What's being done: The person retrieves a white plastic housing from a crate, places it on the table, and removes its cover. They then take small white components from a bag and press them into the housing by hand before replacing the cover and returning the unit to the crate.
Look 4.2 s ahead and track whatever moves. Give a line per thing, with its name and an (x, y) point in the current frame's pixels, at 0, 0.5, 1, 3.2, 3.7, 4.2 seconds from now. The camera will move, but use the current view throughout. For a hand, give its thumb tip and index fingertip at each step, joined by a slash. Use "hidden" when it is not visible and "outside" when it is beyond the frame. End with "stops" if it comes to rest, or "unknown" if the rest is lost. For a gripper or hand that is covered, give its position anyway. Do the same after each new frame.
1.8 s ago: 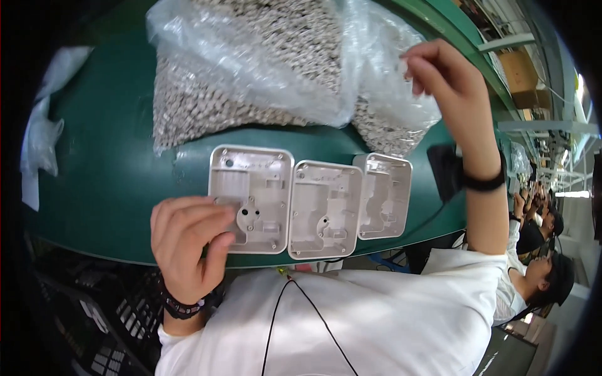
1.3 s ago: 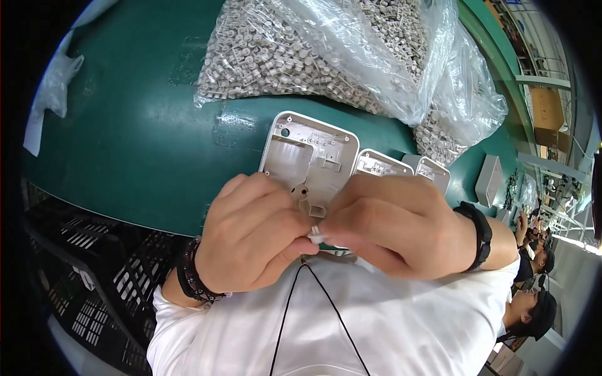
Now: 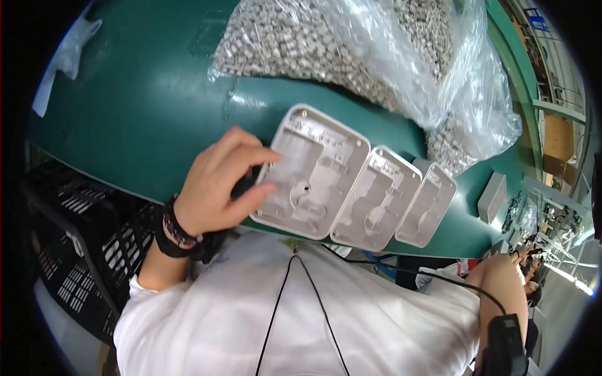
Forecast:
white plastic housing: (310, 172) (310, 172) (317, 169) (497, 189) stops
left hand: (270, 186)/(275, 157) (266, 177)/(272, 153) (265, 168)/(266, 132) (392, 221)/(401, 200) (145, 336)/(135, 328) (125, 268)/(113, 264)

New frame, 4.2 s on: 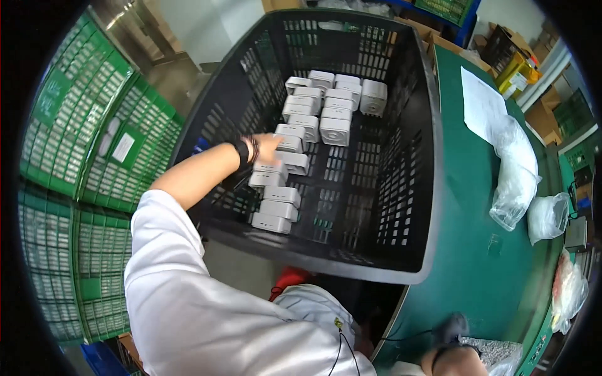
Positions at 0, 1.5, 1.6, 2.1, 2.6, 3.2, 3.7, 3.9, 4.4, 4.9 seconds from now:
white plastic housing: hidden hidden hidden hidden (335, 184) outside outside outside outside hidden
white plastic housing: hidden hidden hidden hidden (340, 159) outside outside outside outside outside
left hand: (281, 163)/(283, 141) (272, 229)/(300, 213) (284, 231)/(311, 215) (291, 230)/(318, 213) (321, 181)/(346, 141) outside/(521, 366) (432, 374)/(428, 366) outside/(404, 366) outside outside

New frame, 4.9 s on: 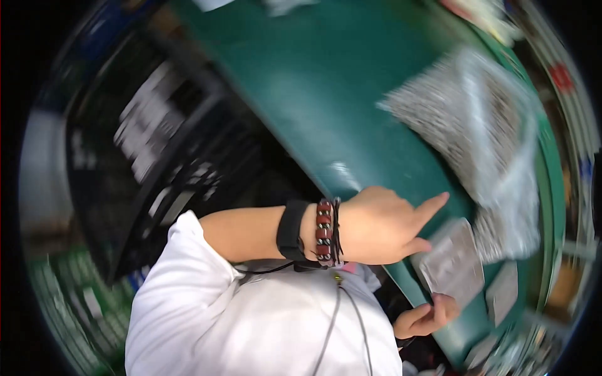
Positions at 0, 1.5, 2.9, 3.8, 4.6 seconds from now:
white plastic housing: hidden (193, 181) (178, 203) (239, 161) (447, 209)
white plastic housing: hidden (158, 172) (160, 192) (310, 106) (386, 168)
left hand: (417, 250)/(428, 197) (186, 183)/(192, 164) (178, 217)/(165, 193) (210, 80)/(281, 43) (386, 135)/(404, 126)
right hand: (420, 294)/(438, 285) (336, 198)/(336, 166) (336, 195)/(337, 162) (331, 235)/(330, 246) (418, 244)/(431, 231)

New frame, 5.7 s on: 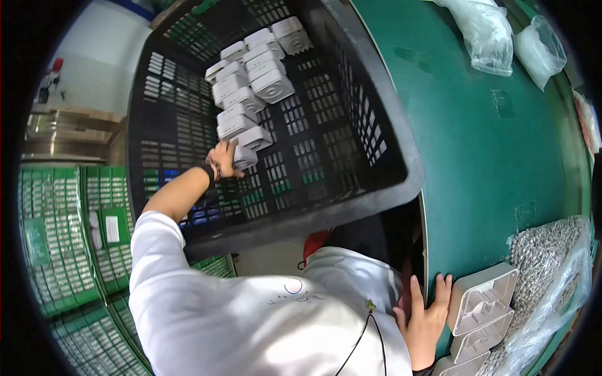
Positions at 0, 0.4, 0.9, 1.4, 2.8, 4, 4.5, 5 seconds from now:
white plastic housing: (466, 367) (466, 367) (466, 367) (466, 367) (466, 367) (466, 367) (466, 367) outside
white plastic housing: (482, 338) (482, 338) (482, 338) (482, 338) (482, 338) (482, 338) (482, 338) (457, 359)
white plastic housing: (483, 299) (483, 299) (483, 299) (483, 299) (483, 299) (483, 299) (483, 299) (479, 325)
white plastic housing: (243, 157) (246, 157) (237, 168) (256, 99) (500, 311) (505, 274) (505, 274) (505, 267)
white plastic housing: hidden hidden (227, 140) (253, 139) outside (474, 352) (497, 136) (444, 85)
left hand: (237, 164)/(235, 138) (246, 158)/(255, 126) (244, 162)/(237, 129) (254, 131)/(240, 90) (526, 296)/(539, 316) (528, 277)/(542, 249) (518, 111)/(525, 100) (458, 65)/(470, 66)
right hand: (403, 309)/(417, 280) (400, 310)/(415, 281) (401, 303)/(415, 278) (406, 294)/(421, 271) outside outside/(487, 357) outside/(489, 367) outside

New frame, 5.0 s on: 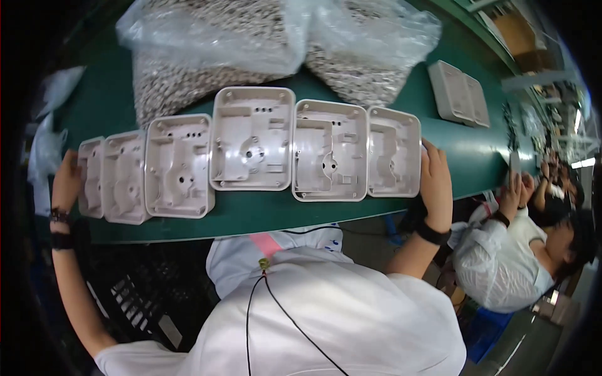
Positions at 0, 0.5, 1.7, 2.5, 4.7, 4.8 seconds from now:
handful of small white components: hidden hidden outside (277, 195) (159, 185) (155, 188)
left hand: (76, 169)/(76, 156) (106, 96)/(108, 83) outside (269, 148)/(281, 162) (130, 153)/(153, 182) (116, 149)/(142, 175)
right hand: (428, 150)/(430, 144) (424, 135)/(414, 139) (446, 119)/(435, 117) (281, 233)/(289, 225) (415, 129)/(420, 122) (410, 130)/(414, 123)

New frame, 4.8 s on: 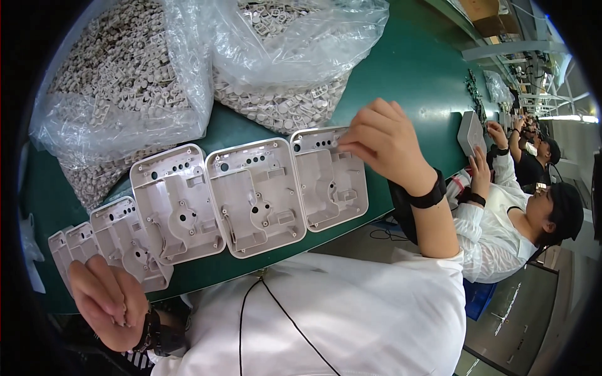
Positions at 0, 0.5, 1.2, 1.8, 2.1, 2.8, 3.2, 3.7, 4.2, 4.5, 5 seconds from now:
handful of small white components: (122, 315) (143, 307) (202, 280) (186, 287) (158, 282) (121, 287) (105, 289) (143, 281) (125, 281) (114, 280) (104, 285)
small white plastic component: (336, 143) (326, 143) (317, 157) (300, 185) hidden hidden hidden hidden hidden hidden hidden
small white plastic component: hidden hidden hidden (210, 271) (218, 232) (253, 149) (260, 151) hidden hidden hidden hidden
small white plastic component: hidden hidden hidden hidden hidden hidden hidden hidden (124, 257) (111, 255) (101, 256)
left hand: (82, 305)/(107, 304) (103, 276)/(128, 286) (142, 240)/(231, 235) (218, 282)/(207, 266) (202, 284)/(191, 271) (84, 285)/(100, 272) (69, 275)/(85, 253) (99, 254)/(125, 207) (119, 277)/(131, 234) (123, 265)/(122, 240) (110, 269)/(112, 252)
right hand: (353, 144)/(356, 137) (350, 153)/(338, 144) (218, 288)/(198, 273) (231, 277)/(218, 278) (245, 248)/(236, 246) (271, 159)/(266, 154) (283, 153)/(273, 147) (175, 280)/(142, 276) (153, 262)/(135, 265) (139, 257)/(131, 260) (125, 263)/(111, 263)

